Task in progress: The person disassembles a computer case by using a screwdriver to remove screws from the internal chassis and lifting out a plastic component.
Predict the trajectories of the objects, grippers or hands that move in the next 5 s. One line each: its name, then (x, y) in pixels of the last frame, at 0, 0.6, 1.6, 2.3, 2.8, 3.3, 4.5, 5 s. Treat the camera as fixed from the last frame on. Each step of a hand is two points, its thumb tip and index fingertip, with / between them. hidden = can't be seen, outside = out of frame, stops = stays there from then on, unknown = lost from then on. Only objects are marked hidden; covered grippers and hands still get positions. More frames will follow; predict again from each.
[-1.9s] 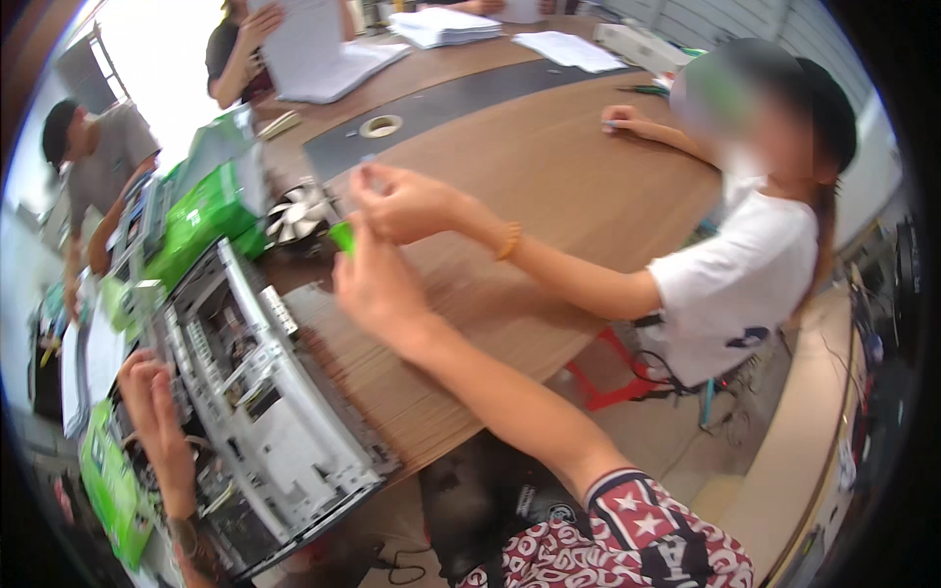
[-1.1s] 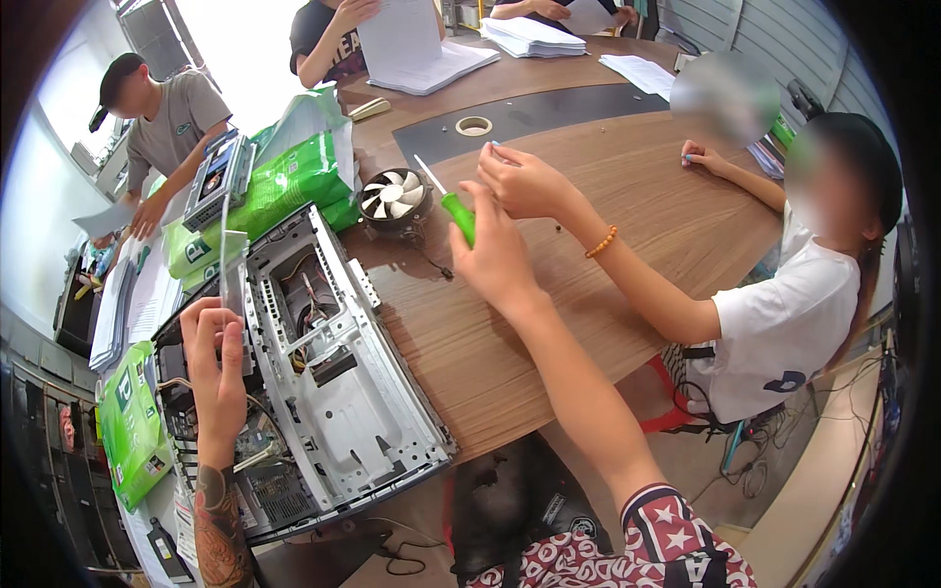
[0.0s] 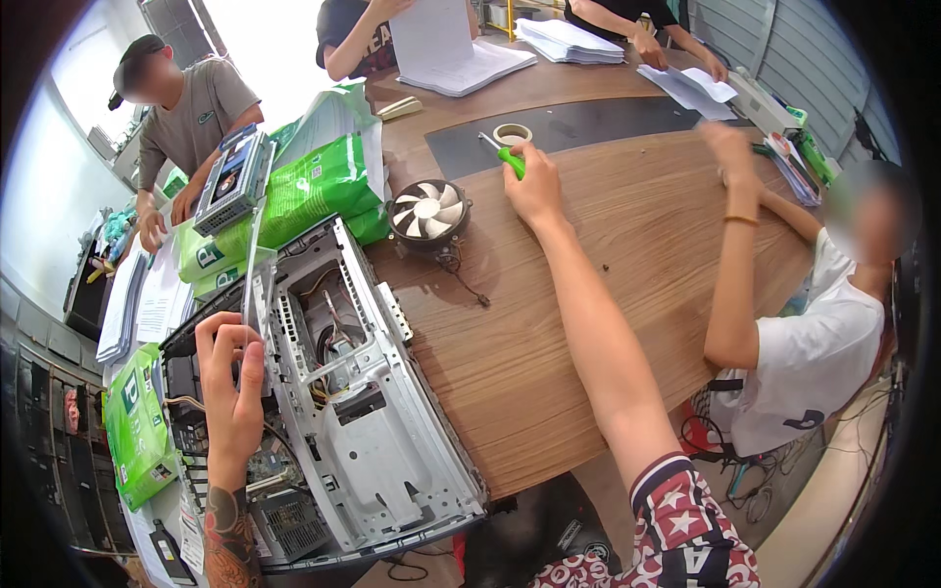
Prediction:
green-handled screwdriver: (507, 156) (509, 153) (506, 158) (504, 159) (504, 159) hidden (545, 227) (575, 293)
small silver screw: hidden hidden hidden hidden hidden hidden (498, 189) (505, 300)

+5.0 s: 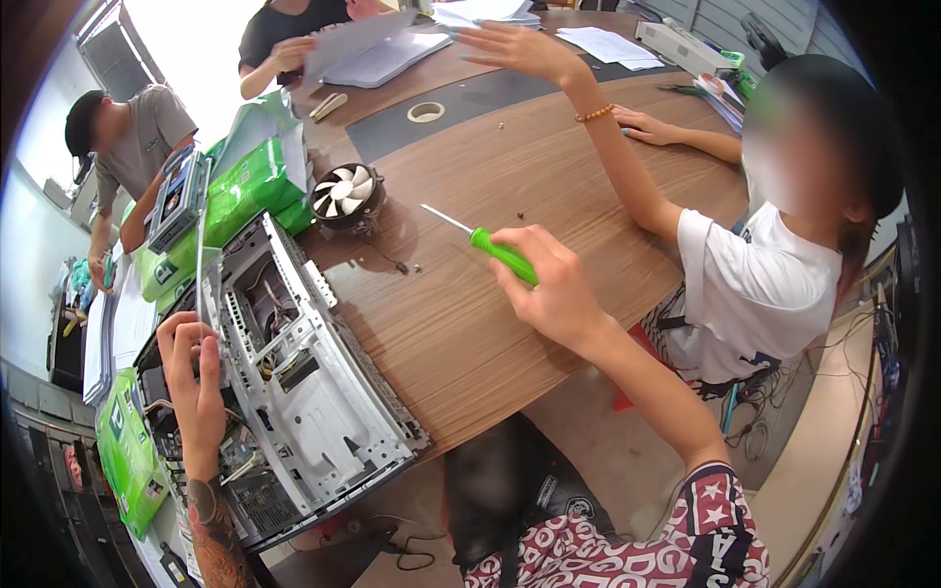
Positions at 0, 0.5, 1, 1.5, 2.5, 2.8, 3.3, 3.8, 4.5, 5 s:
green-handled screwdriver: (484, 241) (543, 134) (541, 147) (532, 152) (534, 150) (534, 157) (555, 138) (524, 151) stops
clear plastic component: (203, 279) (202, 274) (211, 275) (217, 276) (222, 274) stops
small silver screw: (501, 126) (501, 126) (501, 126) (501, 126) (501, 126) (501, 126) (501, 126) (501, 126) (478, 134) (480, 133)
left hand: (206, 339)/(209, 343) (204, 343)/(207, 346) (206, 346)/(209, 350) (215, 350)/(214, 349) (218, 350)/(217, 349) stops
right hand: (498, 266)/(499, 240) (544, 153)/(551, 139) (543, 160)/(549, 146) (537, 166)/(540, 152) (539, 165)/(543, 150) (547, 167)/(550, 154) (559, 151)/(565, 139) (536, 162)/(536, 147) stops

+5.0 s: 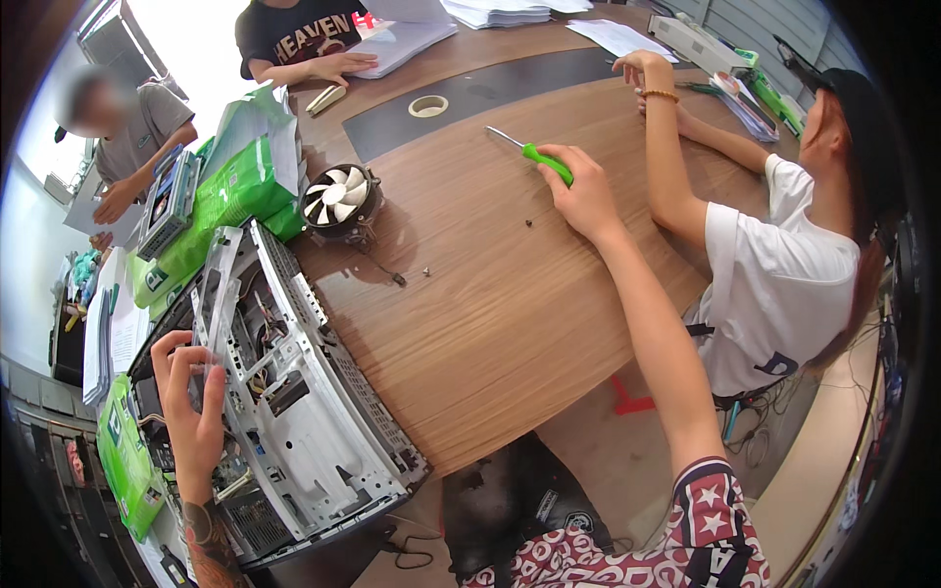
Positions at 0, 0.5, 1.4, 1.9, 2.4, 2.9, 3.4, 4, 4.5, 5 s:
green-handled screwdriver: (532, 153) (535, 155) (537, 179) (519, 200) stops
clear plastic component: (216, 290) (215, 290) (216, 291) (219, 290) (198, 297) (212, 289) (219, 288) (219, 290) (209, 286) (210, 284)
small silver screw: (488, 131) (481, 150) (460, 205) stops
right hand: (543, 166)/(542, 149) (547, 170)/(546, 152) (556, 181)/(556, 166) (532, 210)/(532, 196) (819, 443)/(789, 440) unknown

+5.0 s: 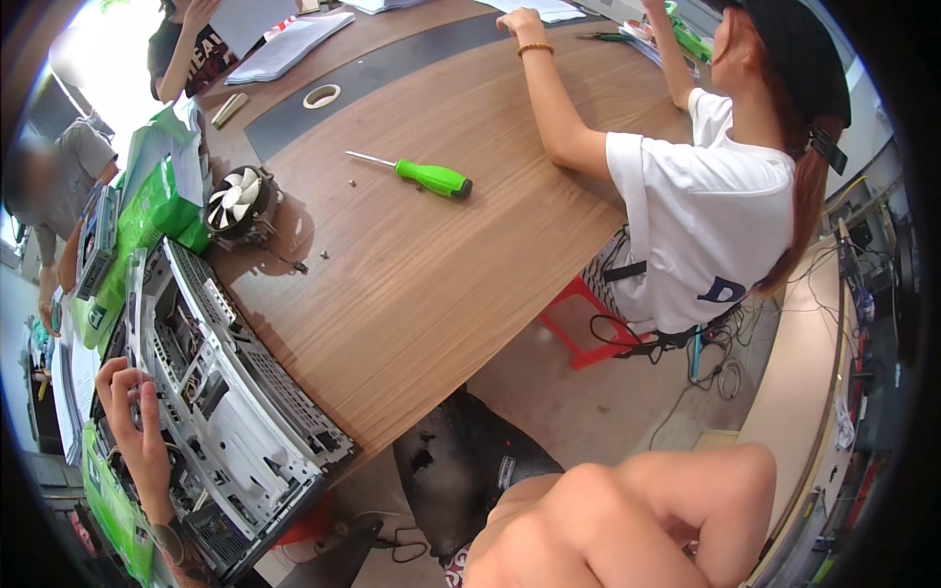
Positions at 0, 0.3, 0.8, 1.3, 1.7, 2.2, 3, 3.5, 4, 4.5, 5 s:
green-handled screwdriver: (407, 169) (407, 169) (407, 169) (407, 169) (399, 100) (233, 234) (221, 243) (257, 222) (258, 230) (247, 212) (297, 178)
clear plastic component: (135, 312) (131, 321) (144, 314) (167, 292) (182, 302) (196, 329) (175, 313) (183, 320) (182, 321) (152, 306) (85, 360)
left hand: (140, 387)/(140, 383) (134, 395)/(135, 391) (146, 385)/(143, 383) (157, 380)/(150, 376) (177, 381)/(153, 372) (185, 405)/(155, 378) (162, 401)/(119, 357) (154, 401)/(135, 368) (144, 412)/(132, 371) (139, 396)/(119, 372) (91, 404)/(74, 403)
right hand: (715, 542)/(700, 544) (691, 520)/(691, 533) outside (435, 178)/(449, 142) (424, 120)/(438, 126) (274, 186)/(283, 214) (250, 211)/(270, 221) (295, 164)/(300, 186) (294, 170)/(296, 190) (292, 159)/(298, 191) (334, 122)/(332, 163)

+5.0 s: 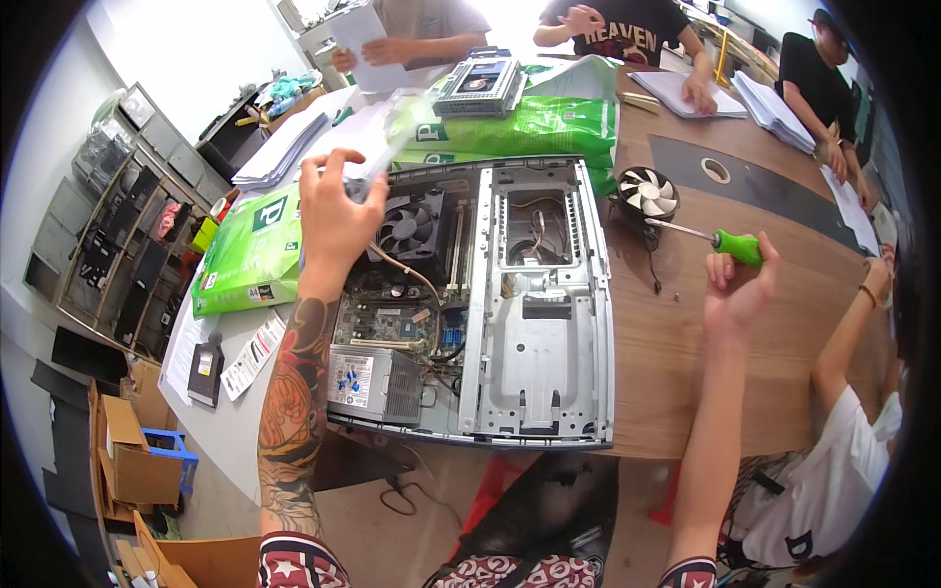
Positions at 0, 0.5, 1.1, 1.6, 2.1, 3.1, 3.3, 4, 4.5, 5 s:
green-handled screwdriver: (722, 241) (700, 254) (703, 256) (705, 256) (588, 239) (617, 209) (582, 215) (602, 220) (617, 221) (615, 218)
clear plastic component: (379, 144) (369, 190) (364, 197) stops
left hand: (380, 180)/(359, 160) (388, 203)/(382, 183) (435, 208)/(431, 204) (466, 234)/(466, 230) (466, 245)/(466, 242) (477, 254)/(480, 247) (471, 257)/(478, 250) (474, 257)/(483, 251) (453, 234)/(468, 230) (477, 253)/(482, 243)
right hand: (764, 233)/(745, 257) (745, 224)/(726, 245) (746, 228)/(727, 248) (749, 205)/(733, 215) (552, 234)/(594, 227) (592, 210)/(607, 213) (553, 230)/(560, 237) (559, 231)/(567, 251) (580, 223)/(582, 254) (578, 223)/(581, 250)

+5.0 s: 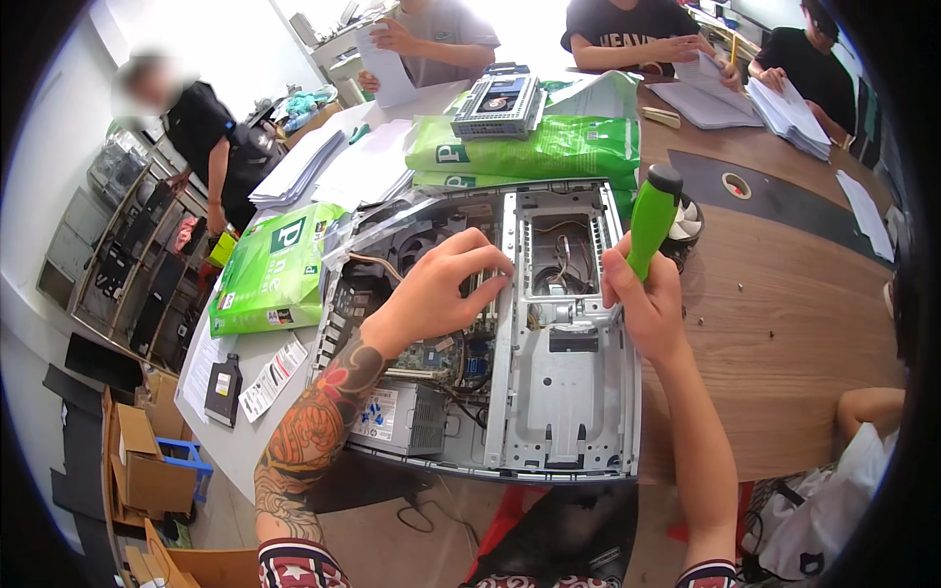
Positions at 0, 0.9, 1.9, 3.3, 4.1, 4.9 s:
green-handled screwdriver: (643, 247) (579, 240) (526, 237) (481, 274) (480, 265) (517, 283)
left hand: (501, 283)/(506, 273) (505, 260)/(497, 214) (505, 255)/(505, 241) (462, 280)/(482, 256) (452, 267)/(471, 253) (481, 303)/(496, 287)
right hand: (606, 254)/(608, 280) (542, 235)/(529, 230) (558, 218)/(561, 212) (490, 296)/(512, 288) (489, 294)/(509, 283) (502, 313)/(533, 286)

